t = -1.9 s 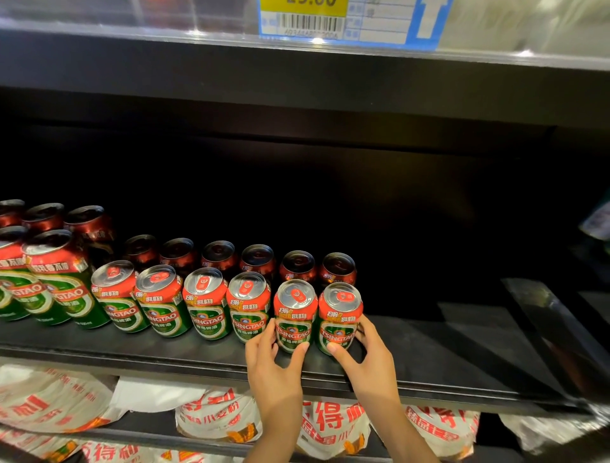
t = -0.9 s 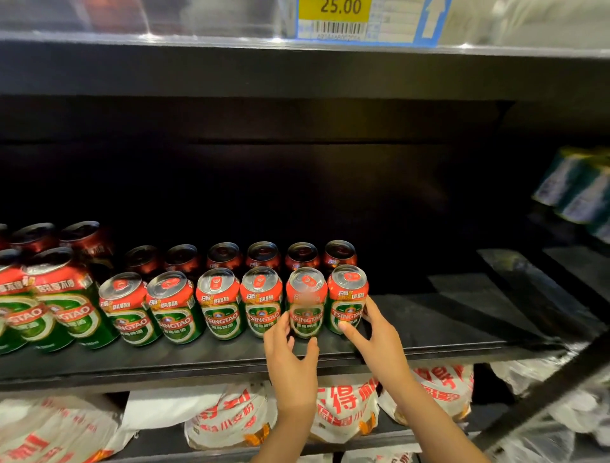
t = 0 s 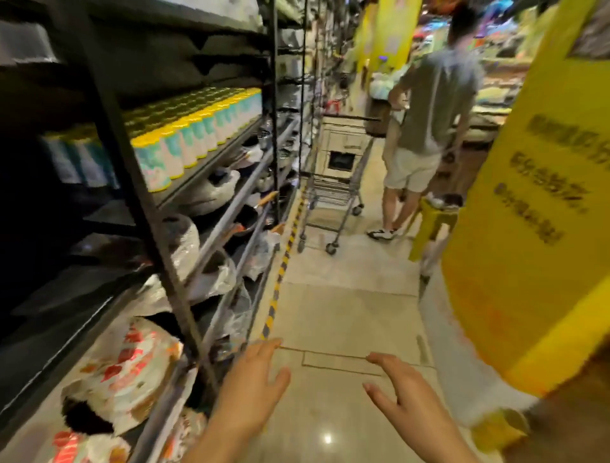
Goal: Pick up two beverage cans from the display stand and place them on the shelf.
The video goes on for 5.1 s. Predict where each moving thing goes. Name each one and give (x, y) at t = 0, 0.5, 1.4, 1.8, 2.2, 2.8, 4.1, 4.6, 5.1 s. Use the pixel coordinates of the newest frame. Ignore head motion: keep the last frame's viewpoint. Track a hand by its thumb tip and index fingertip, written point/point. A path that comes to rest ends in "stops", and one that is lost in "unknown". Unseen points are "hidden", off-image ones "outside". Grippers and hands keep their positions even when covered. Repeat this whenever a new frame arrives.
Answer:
left hand: (292, 356)/(285, 324) outside outside outside outside outside outside unknown
right hand: (358, 376)/(360, 348) outside outside outside outside outside outside outside outside/(392, 459)

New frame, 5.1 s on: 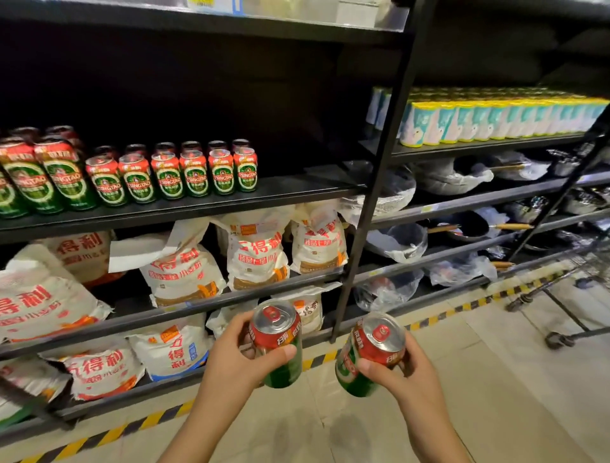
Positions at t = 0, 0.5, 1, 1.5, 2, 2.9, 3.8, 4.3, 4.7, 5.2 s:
red and green Tsingtao can: (277, 344) (260, 243) (273, 178) (280, 156) (276, 154) (274, 161) stops
red and green Tsingtao can: (370, 354) (329, 238) (313, 178) (305, 153) (299, 153) (295, 161) stops
left hand: (294, 346)/(269, 313) (273, 239)/(251, 224) (285, 177)/(271, 164) (294, 154)/(277, 144) (289, 151)/(276, 150) (283, 166)/(273, 159) (283, 168)/(273, 155) stops
right hand: (361, 378)/(370, 321) (320, 246)/(328, 221) (306, 179)/(312, 168) (299, 156)/(302, 142) (297, 159)/(296, 149) (288, 170)/(297, 160) stops

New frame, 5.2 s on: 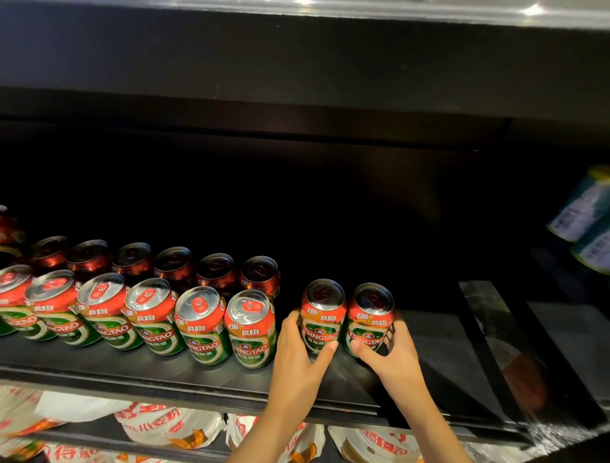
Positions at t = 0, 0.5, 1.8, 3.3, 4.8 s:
red and green Tsingtao can: (322, 315) (318, 312) (304, 300) (303, 297) hidden
red and green Tsingtao can: (369, 319) (363, 316) (346, 304) (344, 299) hidden
left hand: (336, 341)/(308, 306) (333, 339)/(298, 306) (314, 328)/(281, 311) (314, 333)/(288, 313) unknown
right hand: (348, 347)/(368, 319) (345, 342)/(363, 320) (338, 336)/(350, 311) (336, 330)/(351, 302) unknown

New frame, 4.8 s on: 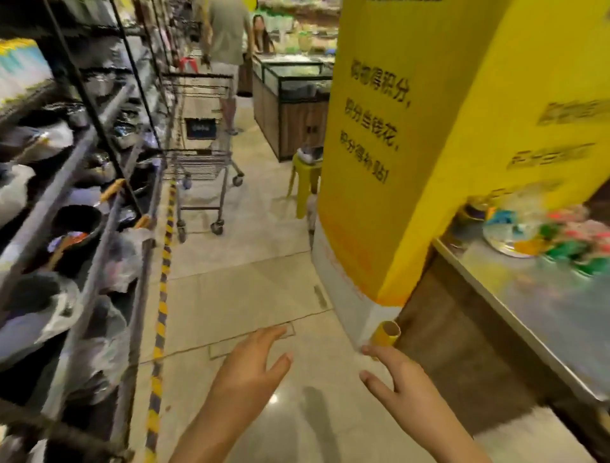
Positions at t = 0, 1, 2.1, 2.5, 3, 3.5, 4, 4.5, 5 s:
red and green Tsingtao can: hidden outside (594, 222) (600, 222) outside outside outside outside outside
red and green Tsingtao can: hidden outside outside outside outside outside outside (444, 406) outside
left hand: (293, 345)/(290, 315) (574, 262)/(567, 250) (591, 246)/(572, 231) (596, 245)/(577, 230) outside/(609, 220) outside (579, 304)/(541, 284) outside outside
right hand: (356, 367)/(352, 342) outside (596, 248)/outside (602, 250)/outside outside outside (606, 312)/(571, 276) (409, 429)/(355, 356) outside

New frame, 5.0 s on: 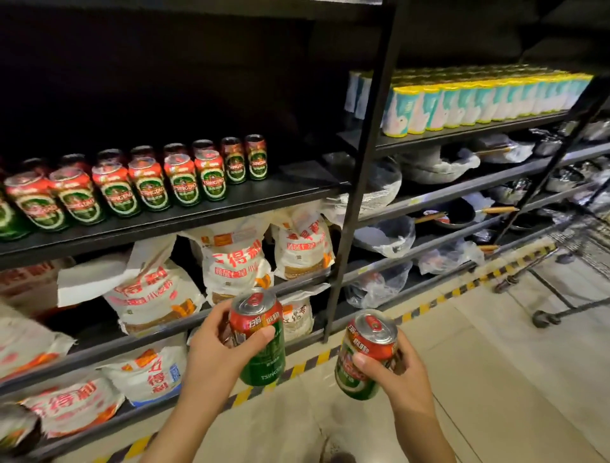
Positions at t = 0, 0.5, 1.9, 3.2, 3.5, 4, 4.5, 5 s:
red and green Tsingtao can: (258, 337) (279, 220) (251, 151) (251, 165) (250, 167) (251, 165) (249, 166) (246, 168)
red and green Tsingtao can: (365, 354) (337, 218) (277, 149) (274, 156) (274, 158) (274, 155) (272, 160) (269, 160)
left hand: (272, 331)/(252, 300) (284, 230)/(262, 215) (263, 161)/(244, 149) (261, 183)/(241, 168) (265, 179)/(240, 171) (263, 181)/(239, 167) (261, 178)/(239, 169) (259, 179)/(232, 171)
right hand: (344, 364)/(369, 322) (323, 237)/(330, 212) (270, 168)/(273, 150) (269, 179)/(274, 160) stops

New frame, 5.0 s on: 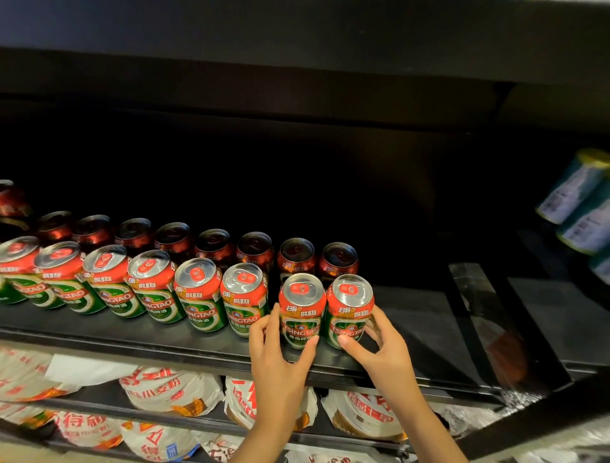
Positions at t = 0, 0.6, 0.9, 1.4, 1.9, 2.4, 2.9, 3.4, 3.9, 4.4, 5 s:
left hand: (317, 336)/(280, 302) (311, 334)/(279, 308) (306, 334)/(277, 308) (300, 335)/(274, 313) (269, 343)/(233, 313) (274, 345)/(252, 324) (293, 336)/(270, 324) (294, 359)/(294, 339) outside unknown
right hand: (336, 339)/(356, 301) (335, 343)/(355, 303) (332, 343)/(347, 303) (330, 342)/(349, 302) (329, 342)/(347, 303) (327, 341)/(347, 302) (327, 342)/(348, 303) (351, 358)/(375, 319) unknown

